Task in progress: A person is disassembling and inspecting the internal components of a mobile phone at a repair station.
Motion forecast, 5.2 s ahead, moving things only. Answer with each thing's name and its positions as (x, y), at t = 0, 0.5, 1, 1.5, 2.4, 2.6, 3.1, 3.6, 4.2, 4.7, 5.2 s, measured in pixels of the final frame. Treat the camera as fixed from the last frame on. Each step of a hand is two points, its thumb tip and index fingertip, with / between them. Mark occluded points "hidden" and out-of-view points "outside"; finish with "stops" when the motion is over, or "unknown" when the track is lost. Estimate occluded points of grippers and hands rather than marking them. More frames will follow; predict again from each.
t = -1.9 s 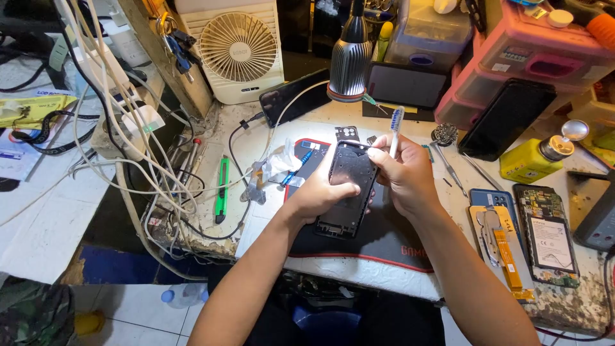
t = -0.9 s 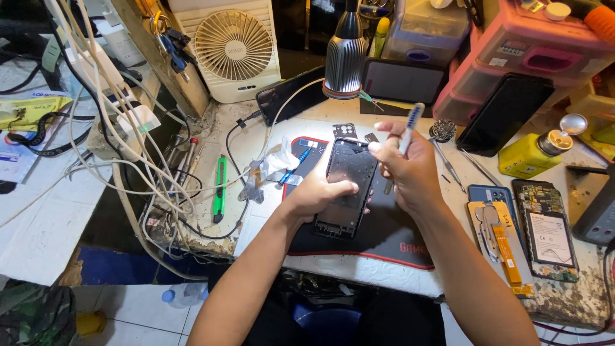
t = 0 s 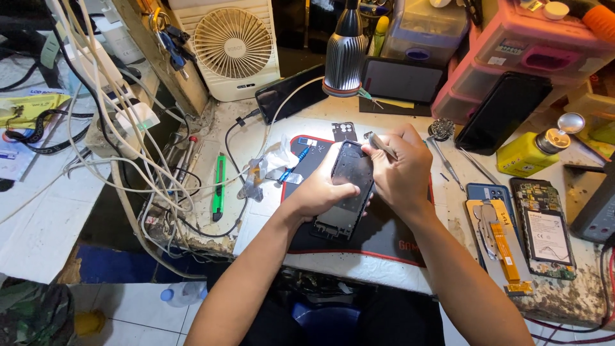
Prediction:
black phone frame: (346, 190) (347, 188) (335, 174) (323, 166) (326, 168) (324, 166) (325, 164) (330, 167) stops
toothbrush with blue and white bristles: (388, 153) (414, 145) (449, 141) (396, 153) (389, 156) (395, 154) (368, 162) (372, 164) stops
left hand: (358, 194)/(355, 152) (358, 193)/(356, 153) (355, 173)/(343, 145) (334, 158)/(319, 133) (346, 164)/(322, 130) (335, 161)/(320, 129) (337, 148)/(319, 131) (346, 156)/(324, 131) (338, 158)/(309, 118) (342, 160)/(314, 122) (340, 159)/(312, 124)
right hand: (367, 143)/(374, 152) (400, 126)/(394, 142) (430, 116)/(426, 150) (372, 170)/(378, 144) (375, 147)/(366, 142) (384, 145)/(377, 137) (350, 159)/(348, 151) (355, 155)/(355, 154) (354, 160)/(352, 152) (360, 156)/(358, 160) (356, 159)/(355, 166)

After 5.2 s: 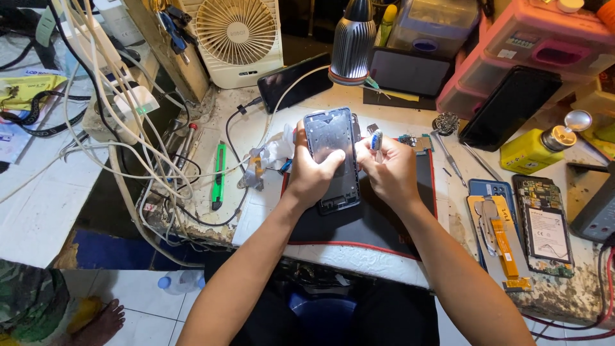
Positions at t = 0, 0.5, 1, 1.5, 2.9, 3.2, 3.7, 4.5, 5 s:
black phone frame: (332, 161) (330, 159) (334, 160) (331, 158) (336, 162) (345, 168) stops
toothbrush with blue and white bristles: (379, 156) (372, 159) (374, 154) (370, 150) (384, 154) (390, 151) (398, 150) (397, 139) (399, 141)
left hand: (343, 150)/(315, 113) (343, 150)/(312, 112) (340, 150)/(308, 108) (332, 148)/(307, 113) (344, 154)/(328, 120) (355, 163)/(342, 132) (355, 173)/(343, 136) (362, 170)/(330, 122) (362, 173)/(333, 128)
right hand: (360, 150)/(358, 158) (356, 159)/(356, 154) (359, 145)/(355, 162) (358, 146)/(348, 148) (361, 148)/(359, 147) (373, 140)/(371, 138) (383, 134)/(379, 148) (378, 127)/(372, 137) (379, 126)/(373, 134)

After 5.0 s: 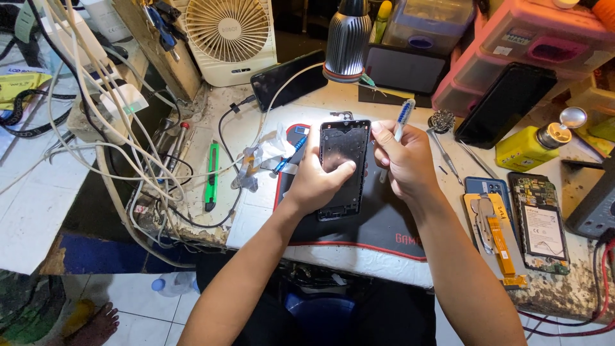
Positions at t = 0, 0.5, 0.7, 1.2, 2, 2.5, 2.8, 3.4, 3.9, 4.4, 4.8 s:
black phone frame: (342, 170) (342, 170) (343, 166) (347, 160) (303, 160) (298, 146) (303, 148) (299, 149) (302, 151) stops
toothbrush with blue and white bristles: (395, 139) (398, 146) (414, 132) (421, 160) (366, 148) (374, 166) (370, 168) (366, 171) (369, 167) stops
left hand: (358, 172)/(327, 127) (354, 164)/(338, 121) (346, 168)/(333, 132) (354, 153)/(340, 130) (335, 142)/(301, 119) (309, 136)/(264, 117) (312, 141)/(271, 117) (304, 136)/(270, 118) (305, 138)/(276, 120) (306, 140)/(276, 123) (307, 140)/(280, 122)
right hand: (374, 124)/(368, 132) (378, 128)/(373, 135) (401, 115)/(395, 128) (392, 162)/(423, 180) (344, 146)/(337, 142) (353, 172)/(346, 175) (353, 170)/(348, 174) (349, 172)/(346, 171) (354, 170)/(356, 177) (355, 167)/(360, 181) (353, 171)/(361, 185)

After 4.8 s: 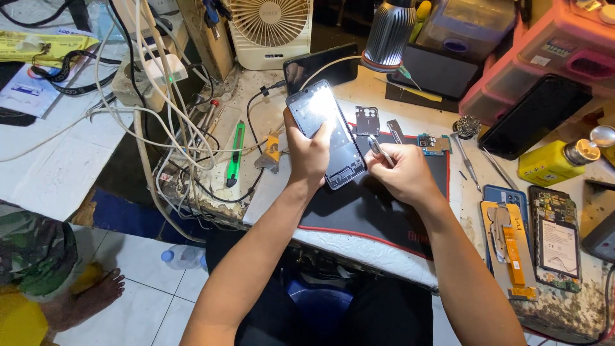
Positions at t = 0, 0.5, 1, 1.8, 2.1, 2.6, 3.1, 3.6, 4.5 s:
black phone frame: (327, 135) (338, 141) (340, 143) (354, 152) (354, 153) (354, 154) (355, 157) (361, 171) (356, 160)
toothbrush with blue and white bristles: (388, 159) (398, 152) (398, 151) (436, 128) hidden hidden hidden (466, 169) (401, 215)
left hand: (332, 121)/(307, 102) (345, 128)/(329, 107) (350, 130)/(334, 102) (383, 145)/(351, 109) (375, 145)/(354, 123) (376, 144)/(357, 124) (367, 145)/(356, 127) (380, 165)/(367, 123) (368, 154)/(352, 116)
right hand: (370, 159)/(377, 174) (371, 153)/(374, 164) (367, 150)/(371, 156) (406, 122)/(417, 118) (585, 176)/(572, 147) (613, 172)/(592, 158) outside/(601, 146) (452, 175)/(429, 164) (399, 222)/(381, 209)

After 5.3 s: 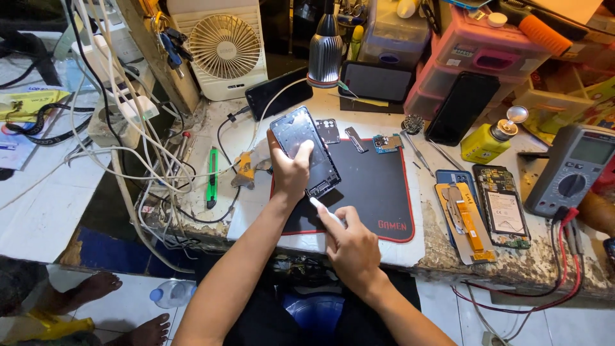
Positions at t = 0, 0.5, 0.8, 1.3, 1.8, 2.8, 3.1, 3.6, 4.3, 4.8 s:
black phone frame: (306, 152) (319, 164) (331, 176) (332, 176) (333, 179) (330, 173) (328, 173) (333, 182) (329, 176) (327, 174)
toothbrush with blue and white bristles: (333, 218) (367, 195) (376, 162) (374, 153) (377, 160) (390, 167) (372, 186) (392, 168) (388, 171) (374, 172)
left hand: (307, 142)/(288, 121) (332, 152)/(313, 129) (346, 166)/(334, 134) (346, 166)/(333, 135) (345, 171)/(340, 140) (341, 167)/(328, 134) (339, 165)/(323, 129) (348, 180)/(339, 142) (340, 169)/(321, 130) (332, 165)/(321, 129)
right hand: (328, 229)/(321, 205) (363, 202)/(350, 184) (374, 168)/(364, 151) (373, 160)/(362, 142) (375, 168)/(366, 151) (389, 173)/(380, 156) (371, 192)/(356, 183) (388, 175)/(376, 169) (376, 177)/(363, 169) (371, 179)/(361, 174)

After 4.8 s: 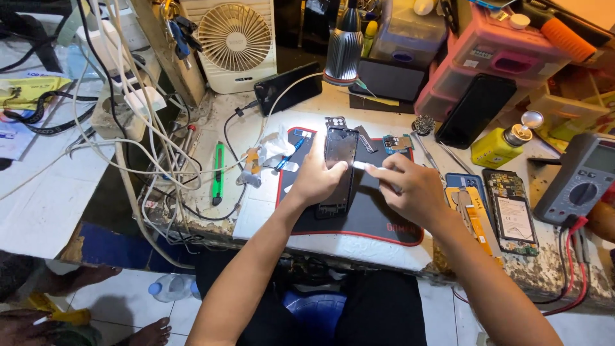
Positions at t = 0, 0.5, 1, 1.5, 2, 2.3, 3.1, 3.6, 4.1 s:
toothbrush with blue and white bristles: (384, 173) (381, 181) (403, 148) (399, 146) (394, 153) (392, 155) (371, 161) (369, 159) (374, 157)
left hand: (342, 164)/(331, 127) (341, 166)/(328, 128) (350, 171)/(349, 137) (353, 175)/(353, 141) (350, 175)/(349, 142) (349, 173)/(349, 141) (339, 155)/(320, 126) (346, 155)/(324, 125) (347, 159)/(330, 128)
right hand: (381, 180)/(371, 174) (375, 185)/(368, 183) (383, 158)/(380, 166) (384, 157)/(378, 176) (383, 163)/(374, 182) (386, 169)/(373, 179) (359, 163)/(356, 156) (359, 161)/(358, 161) (363, 156)/(364, 167)

